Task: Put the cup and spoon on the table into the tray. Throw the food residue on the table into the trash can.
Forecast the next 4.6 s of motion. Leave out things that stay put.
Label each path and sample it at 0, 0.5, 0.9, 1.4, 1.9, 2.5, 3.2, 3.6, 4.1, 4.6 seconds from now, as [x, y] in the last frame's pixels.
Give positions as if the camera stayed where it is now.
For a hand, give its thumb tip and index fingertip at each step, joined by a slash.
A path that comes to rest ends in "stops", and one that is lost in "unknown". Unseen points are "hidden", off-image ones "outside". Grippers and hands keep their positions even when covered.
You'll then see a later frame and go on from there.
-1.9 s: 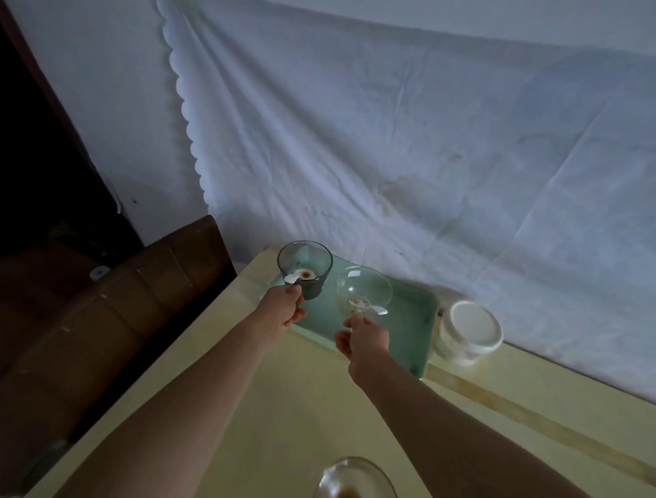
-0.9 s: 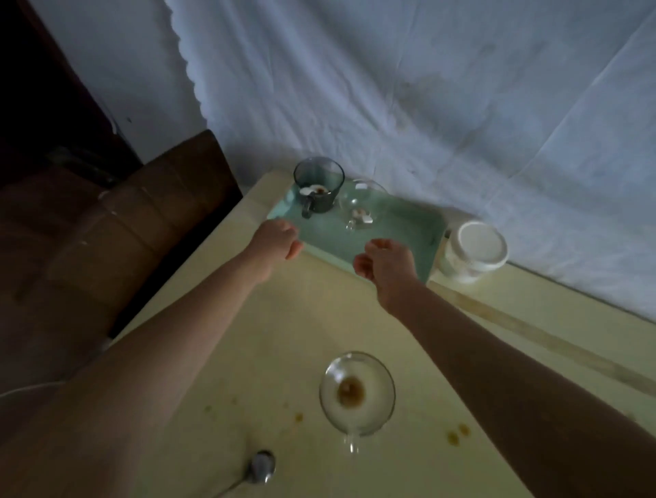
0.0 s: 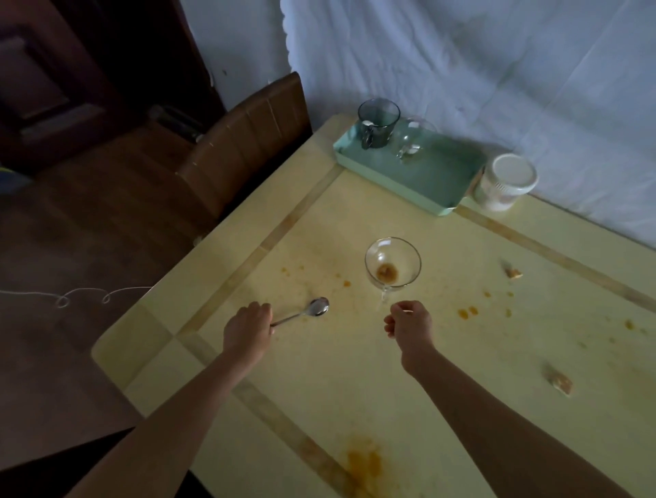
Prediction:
clear glass cup with brown dregs: [393, 264] [392, 264] [392, 264] [393, 261] [448, 176] [452, 164] stops
metal spoon: [290, 317] [293, 312] [363, 280] [379, 279] [435, 189] [433, 163] stops
left hand: [274, 322]/[268, 315] [275, 321]/[272, 320] [353, 289]/[355, 294] [372, 278]/[376, 281] [369, 212]/[377, 213] [374, 205]/[383, 205] [376, 248]/[388, 250] [368, 372]/[382, 376] [382, 450]/[398, 453] [416, 419]/[429, 419]
right hand: [396, 306]/[393, 305] [380, 300]/[374, 301] [384, 301]/[378, 303] [393, 295]/[384, 301] [445, 207]/[438, 210] [441, 181]/[441, 179] [491, 254]/[489, 250] [479, 441]/[478, 442] outside [494, 436]/[491, 432]

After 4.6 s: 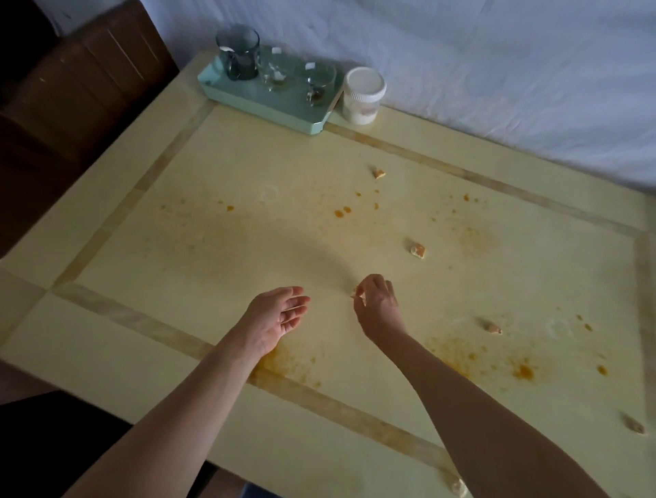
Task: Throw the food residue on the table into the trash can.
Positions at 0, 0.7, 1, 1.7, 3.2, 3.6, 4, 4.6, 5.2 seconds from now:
piece of bread: [347, 340] [353, 279] [359, 265] hidden hidden hidden hidden hidden hidden
piece of bread: [358, 297] [356, 272] [355, 262] hidden hidden hidden hidden hidden hidden
piece of bread: [538, 455] [538, 455] [538, 455] [538, 455] [538, 455] [538, 455] [526, 465] hidden hidden
left hand: [293, 295]/[305, 293] [345, 261]/[366, 268] [348, 246]/[367, 253] [331, 185]/[350, 186] [437, 328]/[462, 331] [472, 379]/[499, 388] [436, 434]/[466, 443] [404, 478]/[433, 491] outside
right hand: [362, 296]/[361, 295] [365, 265]/[364, 262] [424, 256]/[418, 244] [379, 173]/[384, 163] [512, 337]/[494, 327] [539, 420]/[538, 402] [534, 473]/[524, 455] outside/[461, 492] outside

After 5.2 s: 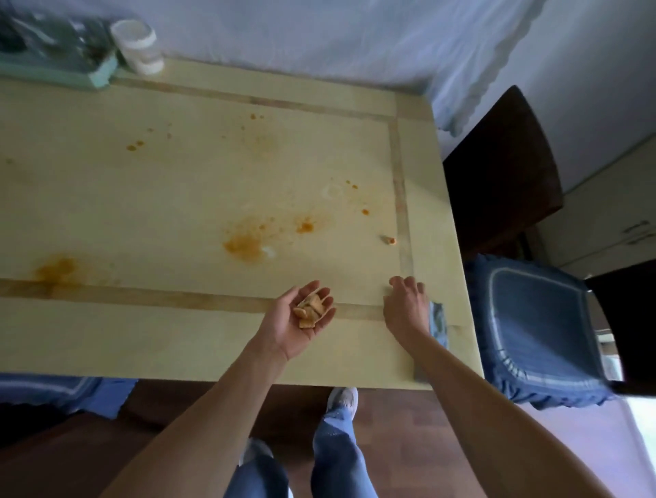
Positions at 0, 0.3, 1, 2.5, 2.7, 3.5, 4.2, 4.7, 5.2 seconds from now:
left hand: [299, 288]/[321, 286] [334, 268]/[353, 267] [330, 237]/[347, 233] outside outside outside outside outside outside
right hand: [396, 296]/[394, 283] [403, 291]/[395, 283] [399, 242]/[389, 246] outside outside outside outside outside outside

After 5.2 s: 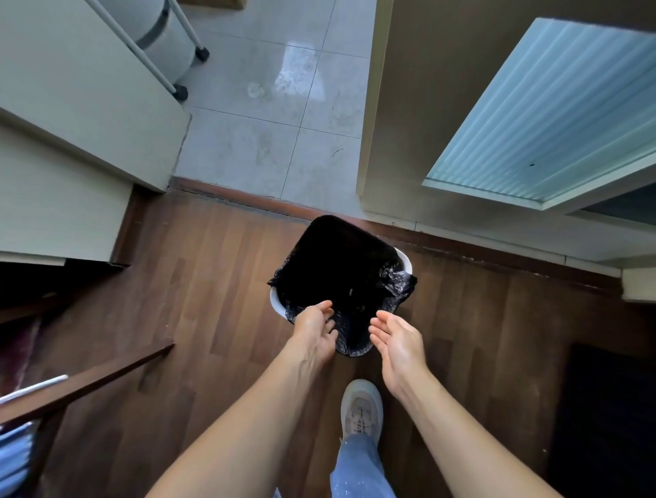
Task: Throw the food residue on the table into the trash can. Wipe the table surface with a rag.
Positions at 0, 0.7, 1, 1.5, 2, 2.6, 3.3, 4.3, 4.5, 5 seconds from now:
left hand: [327, 312]/[333, 304] [247, 322]/[267, 307] outside unknown
right hand: [387, 319]/[377, 313] [343, 319]/[326, 311] outside/[63, 479] unknown

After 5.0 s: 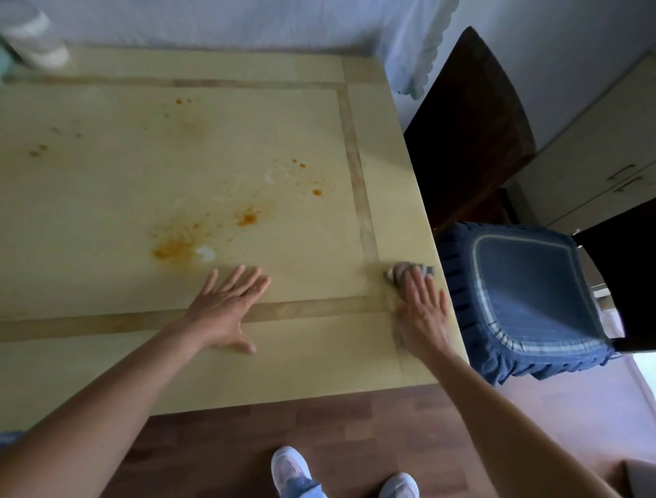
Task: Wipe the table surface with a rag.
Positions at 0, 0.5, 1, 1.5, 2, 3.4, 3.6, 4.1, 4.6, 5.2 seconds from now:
blue-grey rag: [409, 276] [364, 243] [302, 217] [391, 163] [376, 146] [372, 82] [349, 68] [327, 57] [298, 64] [366, 86]
left hand: [260, 347]/[269, 269] [265, 345]/[272, 267] [259, 355]/[272, 280] [250, 145]/[245, 128] [240, 148]/[240, 136] [248, 127]/[247, 86] [247, 139]/[247, 94] [249, 138]/[242, 85] [247, 139]/[247, 93] [244, 139]/[242, 96]
right hand: [408, 300]/[413, 265] [363, 263]/[364, 234] [302, 242]/[297, 212] [379, 182]/[388, 157] [372, 160]/[371, 141] [375, 100]/[373, 76] [346, 86]/[349, 64] [336, 75]/[323, 51] [306, 79]/[295, 58] [359, 99]/[365, 82]

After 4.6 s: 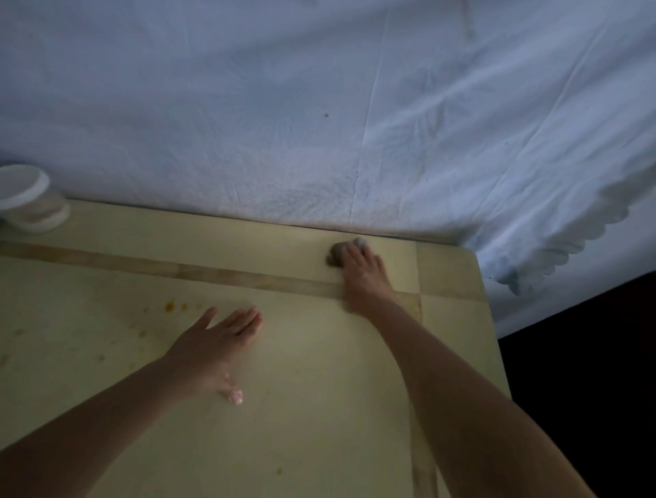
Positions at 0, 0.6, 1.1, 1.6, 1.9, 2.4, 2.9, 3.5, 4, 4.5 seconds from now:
blue-grey rag: [347, 253] [446, 307] [362, 269] [148, 258] [308, 263] [98, 362] [314, 342] [261, 415] [158, 480] outside
left hand: [242, 394]/[262, 306] [236, 396]/[255, 310] [103, 341]/[106, 265] [79, 346]/[108, 275] [99, 347]/[108, 277] [85, 348]/[103, 280] [28, 471]/[76, 353] outside/[22, 431] outside/[23, 447] outside
right hand: [356, 278]/[345, 244] [435, 332]/[447, 300] [351, 285]/[364, 265] [170, 284]/[143, 252] [310, 297]/[310, 253] [124, 396]/[90, 354] [302, 378]/[311, 330] [275, 475]/[266, 401] outside/[161, 467] outside

